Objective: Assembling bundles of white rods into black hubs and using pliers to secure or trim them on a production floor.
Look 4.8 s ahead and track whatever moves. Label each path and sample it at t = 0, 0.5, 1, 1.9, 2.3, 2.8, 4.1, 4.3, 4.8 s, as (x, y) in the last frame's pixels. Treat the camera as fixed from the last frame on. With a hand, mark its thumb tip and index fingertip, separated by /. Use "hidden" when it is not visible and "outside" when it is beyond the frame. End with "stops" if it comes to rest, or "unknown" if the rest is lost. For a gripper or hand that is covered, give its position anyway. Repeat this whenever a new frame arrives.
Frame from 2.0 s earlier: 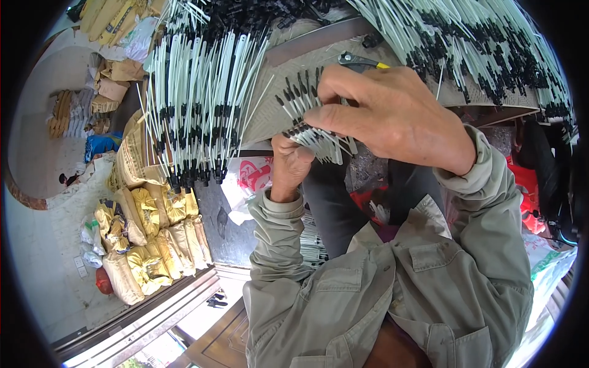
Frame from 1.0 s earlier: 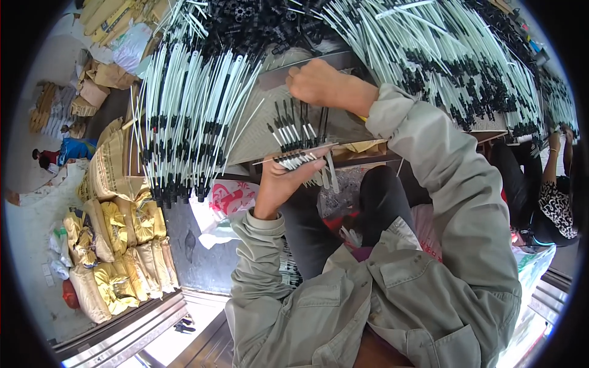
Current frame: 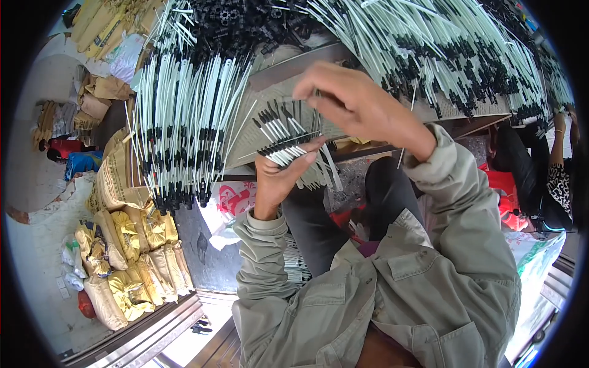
thin metal wire: hidden (295, 109) (295, 110) (291, 106) (279, 110) (277, 109) (272, 115) hidden hidden
left hand: (311, 156)/(314, 144) (312, 156)/(315, 144) (313, 156)/(316, 145) (313, 157)/(316, 144) (312, 157)/(316, 143) (313, 156)/(317, 142) (316, 162)/(317, 147) (312, 168)/(317, 151) (306, 174)/(313, 156)
right hand: (314, 104)/(308, 96) (321, 109)/(316, 101) (319, 108)/(318, 100) (307, 104)/(295, 99) (296, 108)/(284, 106) (292, 111)/(283, 105) (278, 122)/(275, 113) (273, 127)/(269, 118) (271, 134)/(263, 125)

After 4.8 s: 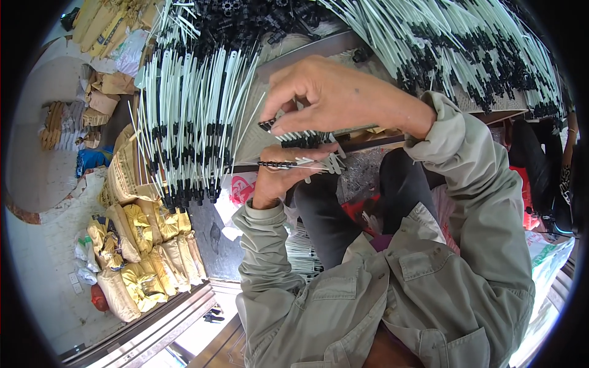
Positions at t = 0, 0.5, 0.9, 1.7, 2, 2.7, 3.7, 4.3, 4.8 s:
bundle of white rods with black tips: (302, 142) (301, 146) (305, 145) (311, 150) (313, 148) (309, 149) (313, 152) (318, 146) (317, 142)
left hand: (319, 170)/(326, 151) (325, 171)/(331, 152) (328, 171)/(334, 151) (334, 189)/(346, 173) (329, 182)/(341, 169) (327, 185)/(340, 169) (297, 173)/(318, 122) (299, 161)/(323, 120) (306, 165)/(321, 118)
right hand: (281, 131)/(272, 120) (286, 122)/(291, 113) (265, 121)/(281, 112) (320, 144)/(294, 125) (336, 142)/(317, 117) (322, 143)/(292, 122) (304, 112)/(290, 87) (331, 19)/(331, 19) (328, 16)/(333, 17)

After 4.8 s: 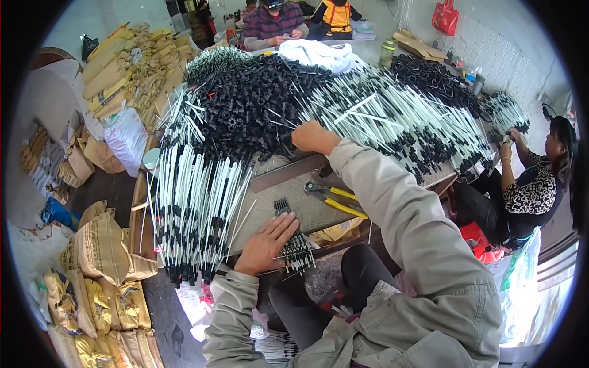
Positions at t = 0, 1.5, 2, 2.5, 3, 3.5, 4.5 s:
left hand: (284, 260)/(297, 221) (285, 260)/(297, 219) (279, 262)/(298, 220) (282, 264)/(297, 219) (289, 265)/(298, 222) (295, 257)/(298, 225) (302, 247)/(293, 217)
right hand: (298, 142)/(302, 142) (297, 197)/(297, 196) (292, 198)/(292, 196) (301, 197)/(299, 193) (298, 198)/(296, 194) (300, 273)/(295, 256) (304, 263)/(303, 216)

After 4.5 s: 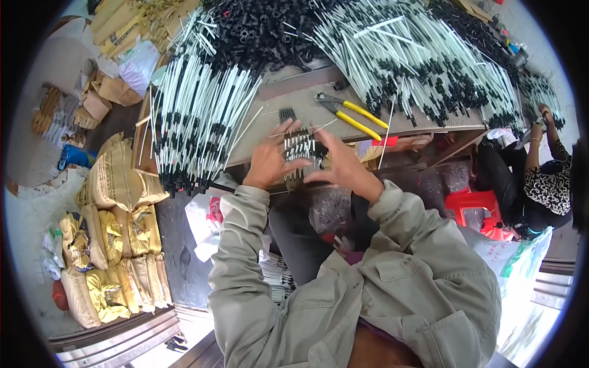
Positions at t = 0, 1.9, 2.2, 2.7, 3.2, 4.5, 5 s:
bundle of white rods with black tips: (298, 147) (384, 209) (378, 213) (372, 219) (372, 216) (374, 218) (370, 221)
black plastic hub: (341, 85) (327, 98) (339, 185) (339, 196) (343, 192) (352, 192) (349, 195)
left hand: (310, 164)/(305, 131) (325, 101)/(321, 93) (324, 182)/(334, 172) (322, 194)/(330, 181) (327, 190)/(333, 181) (348, 210)/(342, 186) (349, 208)/(340, 191)
right hand: (309, 180)/(314, 128) (375, 203)/(369, 200) (365, 211)/(357, 206) (361, 215)/(351, 209) (362, 213)/(352, 207) (361, 219)/(355, 210) (358, 220)/(352, 207)

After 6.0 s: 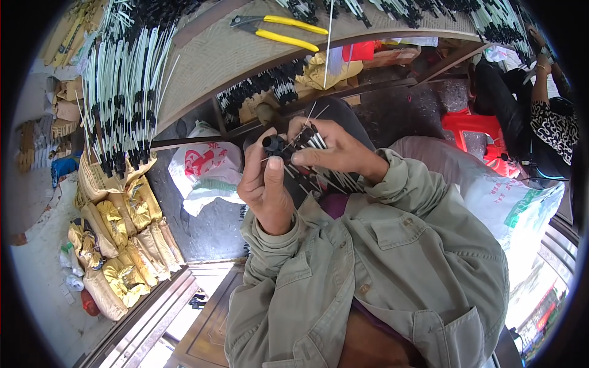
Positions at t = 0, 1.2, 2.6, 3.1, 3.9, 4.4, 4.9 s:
bundle of white rods with black tips: (313, 156) (323, 160) (318, 175) (326, 180) (338, 147) (315, 144) (320, 142)
black plastic hub: (274, 146) (276, 154) (287, 168) (298, 180) (302, 136) (267, 134) (272, 136)
left hand: (271, 158)/(268, 134) (275, 168)/(272, 141) (280, 181)/(285, 155) (289, 190)/(294, 166) (311, 153)/(296, 122) (275, 146)/(267, 127) (279, 147)/(272, 126)
right hand: (297, 161)/(295, 147) (302, 160)/(294, 149) (307, 168)/(305, 164) (321, 185)/(317, 171) (313, 162)/(329, 143) (306, 151)/(312, 138) (304, 148)/(303, 139)

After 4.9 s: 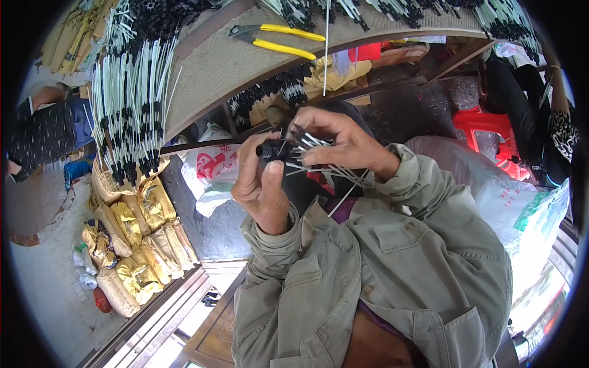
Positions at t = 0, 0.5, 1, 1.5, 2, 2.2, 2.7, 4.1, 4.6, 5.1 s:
bundle of white rods with black tips: (318, 155) (321, 168) (308, 154) (306, 144) (297, 142) (294, 141) (302, 145) (290, 148) (285, 155) (290, 159)
black plastic hub: (271, 150) (274, 155) (253, 141) (242, 131) (249, 131) (248, 131) (252, 131) (241, 138) (246, 144) (251, 149)
left hand: (277, 161)/(271, 140) (285, 165)/(272, 143) (262, 144)/(258, 131) (253, 130)/(244, 132) (260, 130)/(251, 132) (261, 128)/(252, 130) (265, 120)/(254, 125) (245, 142)/(243, 133) (247, 149)/(253, 135) (254, 155)/(258, 136)
right hand: (302, 162)/(301, 152) (302, 172)/(292, 155) (315, 184)/(316, 126) (345, 222)/(342, 207) (312, 159)/(293, 145) (314, 152)/(298, 139) (328, 193)/(318, 180) (296, 147)/(283, 139) (288, 152)/(282, 137) (295, 155)/(287, 145)

